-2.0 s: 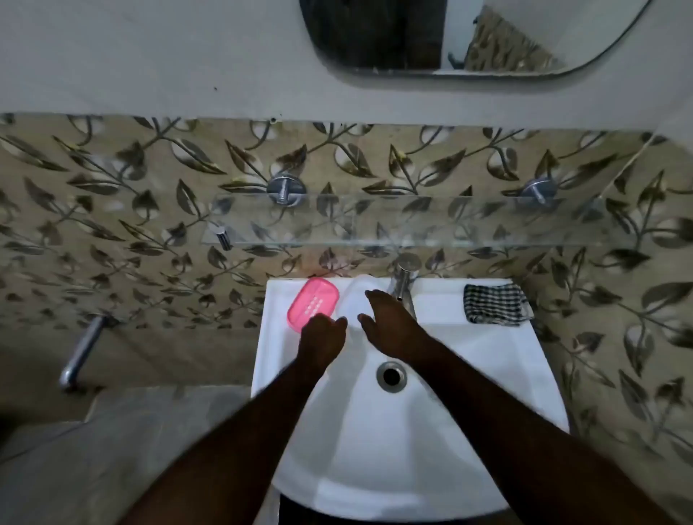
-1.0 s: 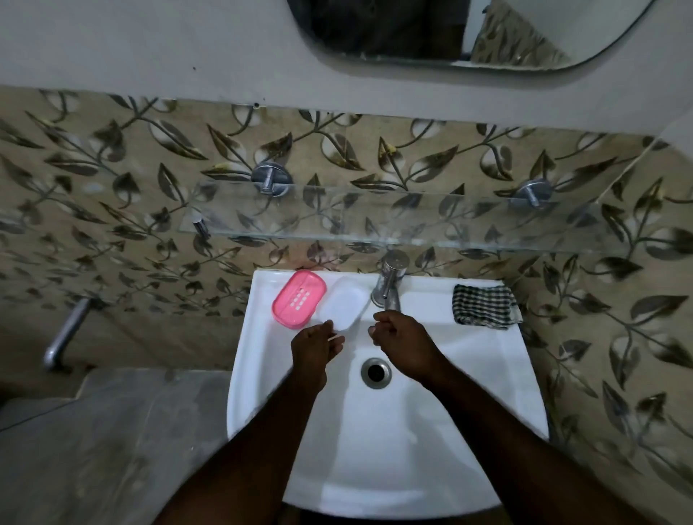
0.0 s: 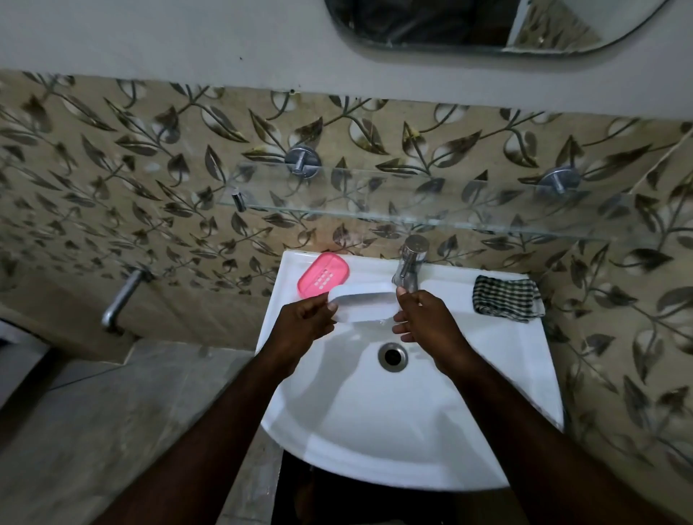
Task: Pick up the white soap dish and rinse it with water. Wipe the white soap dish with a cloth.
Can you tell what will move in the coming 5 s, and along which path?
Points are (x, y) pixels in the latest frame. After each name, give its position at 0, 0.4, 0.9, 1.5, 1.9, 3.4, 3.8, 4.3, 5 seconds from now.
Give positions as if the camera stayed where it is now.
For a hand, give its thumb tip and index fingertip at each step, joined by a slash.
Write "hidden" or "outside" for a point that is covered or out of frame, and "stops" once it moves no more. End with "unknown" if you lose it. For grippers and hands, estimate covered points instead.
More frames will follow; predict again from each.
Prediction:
white soap dish: (364, 302) (370, 292) (367, 286) (370, 269) (370, 252) (391, 299) (426, 314) (458, 293) (444, 283)
black and white checkered cloth: (507, 298) (507, 298) (507, 298) (507, 298) (507, 298) (507, 298) (507, 298) (506, 293) (472, 295)
left hand: (334, 306)/(338, 295) (340, 286)/(342, 283) (340, 286)/(341, 271) (339, 268)/(341, 256) (335, 249)/(336, 241) (362, 279)/(372, 289) (405, 299)/(417, 313) (433, 286)/(440, 296) (421, 280)/(430, 286)
right hand: (398, 287)/(397, 306) (402, 279)/(407, 296) (401, 281)/(403, 282) (402, 263)/(404, 273) (405, 248)/(404, 258) (414, 276)/(407, 282) (440, 282)/(429, 294) (486, 313)/(497, 302) (498, 279)/(497, 285)

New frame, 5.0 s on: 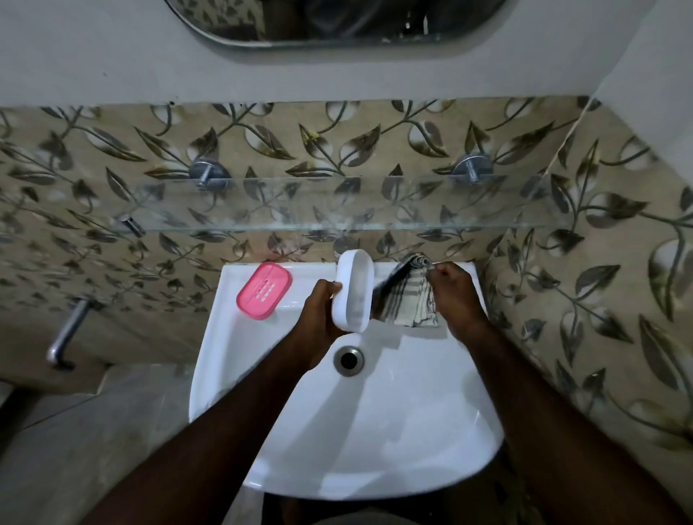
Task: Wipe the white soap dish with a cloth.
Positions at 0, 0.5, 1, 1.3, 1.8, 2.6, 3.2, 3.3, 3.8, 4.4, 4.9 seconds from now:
white soap dish: (353, 290) (284, 278) (309, 295) (296, 301) (306, 301) (315, 303) (291, 317) (288, 321) (305, 308) (323, 301) (327, 358)
black and white checkered cloth: (409, 292) (384, 274) (357, 301) (353, 304) (361, 329) (335, 358) (330, 357) (324, 343) (298, 360) (323, 358) (339, 347)
left hand: (340, 287)/(358, 290) (281, 278)/(303, 264) (296, 292)/(320, 287) (279, 303)/(312, 288) (315, 296)/(311, 291) (336, 317)/(316, 291) (262, 293)/(311, 294) (265, 296)/(318, 298) (284, 290)/(333, 316) (303, 285)/(348, 305) (312, 308)/(347, 313)
right hand: (430, 273)/(428, 281) (406, 262)/(403, 252) (384, 259)/(352, 267) (354, 316)/(356, 275) (350, 316)/(350, 305) (331, 342)/(314, 307) (327, 339)/(326, 317) (319, 343)/(320, 307) (295, 359)/(285, 339) (310, 331)/(302, 330) (321, 320)/(316, 321)

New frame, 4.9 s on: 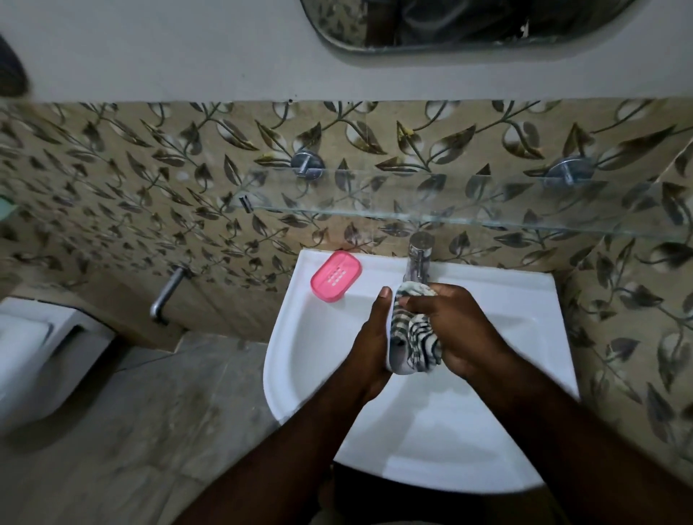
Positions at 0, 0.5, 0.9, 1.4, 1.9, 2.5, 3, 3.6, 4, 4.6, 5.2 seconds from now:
white soap dish: (398, 341) (376, 286) (367, 308) (364, 294) (377, 297) (394, 297) (393, 309) (367, 296) (370, 299) (376, 307) (371, 310)
black and white checkered cloth: (416, 329) (376, 325) (351, 360) (347, 350) (367, 349) (384, 360) (396, 346) (379, 320) (385, 323) (417, 331) (387, 322)
left hand: (390, 291)/(420, 303) (368, 273)/(401, 291) (356, 281)/(379, 291) (354, 268)/(379, 278) (371, 267)/(392, 277) (399, 265)/(409, 287) (397, 279)/(419, 300) (362, 287)/(395, 281) (359, 279)/(397, 285) (364, 275)/(401, 286) (371, 288)/(406, 287)
right hand: (400, 303)/(396, 303) (366, 299)/(361, 293) (341, 344)/(337, 345) (342, 341)/(330, 337) (366, 358)/(353, 340) (377, 335)/(375, 338) (377, 343)/(382, 346) (381, 334)/(369, 309) (395, 340)/(379, 305) (416, 316)/(411, 316) (381, 317)/(378, 301)

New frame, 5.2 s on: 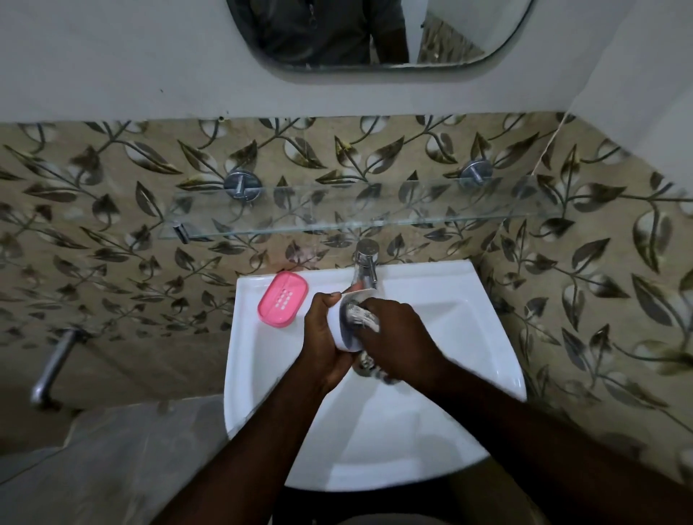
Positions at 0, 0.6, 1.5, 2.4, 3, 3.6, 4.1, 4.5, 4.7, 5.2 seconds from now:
white soap dish: (345, 319) (337, 299) (343, 303) (359, 316) (366, 328) (354, 334) (340, 314) (360, 298) (366, 279) (369, 304)
black and white checkered cloth: (364, 328) (345, 319) (358, 345) (378, 316) (390, 325) (378, 367) (360, 338) (369, 343) (365, 332) (380, 335)
left hand: (342, 298)/(374, 290) (336, 282)/(367, 278) (340, 292)/(367, 279) (356, 288)/(384, 294) (360, 299)/(382, 312) (349, 309)/(362, 321) (354, 288)/(373, 286) (361, 285)/(386, 276) (363, 271)/(389, 259) (368, 279)/(383, 290)
right hand: (358, 324)/(349, 309) (358, 314)/(334, 302) (343, 323)/(338, 328) (398, 314)/(377, 317) (400, 331)/(375, 318) (372, 346)/(360, 329) (353, 309)/(339, 301) (365, 321)/(362, 325) (364, 306)/(354, 305) (368, 345)/(364, 323)

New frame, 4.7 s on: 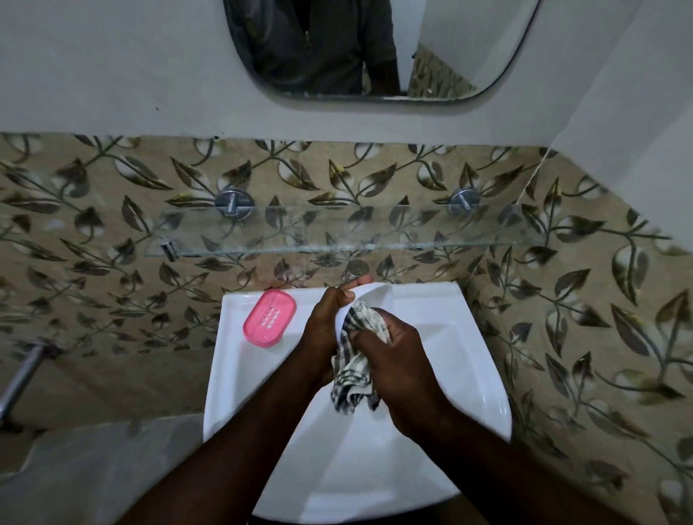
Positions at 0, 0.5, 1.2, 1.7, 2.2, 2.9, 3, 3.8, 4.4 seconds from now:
white soap dish: (356, 303) (359, 329) (333, 303) (338, 293) (326, 311) (338, 319) (327, 316) (341, 333) (347, 315)
black and white checkered cloth: (355, 359) (369, 360) (348, 353) (347, 344) (345, 345) (351, 357) (352, 359) (392, 371) (390, 337)
left hand: (354, 296)/(379, 283) (359, 303)/(373, 314) (322, 273)/(345, 279) (336, 289)/(350, 277) (308, 278)/(340, 286) (335, 304)/(363, 317) (343, 314)/(357, 312) (329, 294)/(364, 306) (361, 322)/(337, 272)
right hand: (354, 332)/(345, 330) (356, 371)/(353, 347) (351, 358)/(332, 336) (327, 338)/(325, 322) (351, 362)/(337, 343) (332, 354)/(335, 347) (330, 341)/(333, 343) (356, 366)/(342, 339) (376, 321)/(372, 301)

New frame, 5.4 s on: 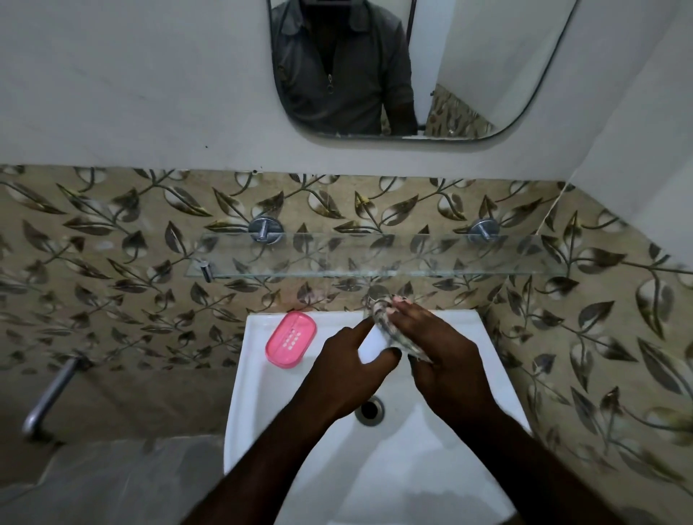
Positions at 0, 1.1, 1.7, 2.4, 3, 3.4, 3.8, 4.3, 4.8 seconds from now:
white soap dish: (375, 343) (372, 330) (376, 332) (378, 333) (366, 326) (375, 318) (370, 323) (348, 335) (375, 316)
black and white checkered cloth: (395, 330) (399, 321) (397, 317) (420, 341) (396, 310) (410, 305) (399, 308) (365, 313) (407, 298)
left hand: (395, 349)/(393, 332) (386, 352)/(390, 336) (386, 353)/(380, 345) (398, 340)/(367, 274) (368, 344)/(377, 323) (370, 345)/(373, 344) (376, 347)/(383, 348) (377, 339)/(382, 328) (377, 343)/(386, 341)
right hand: (418, 338)/(391, 307) (410, 332)/(384, 293) (412, 334)/(383, 291) (388, 346)/(389, 294) (397, 317)/(377, 285) (430, 327)/(401, 282) (418, 329)/(388, 285) (392, 336)/(355, 299) (424, 321)/(398, 272)

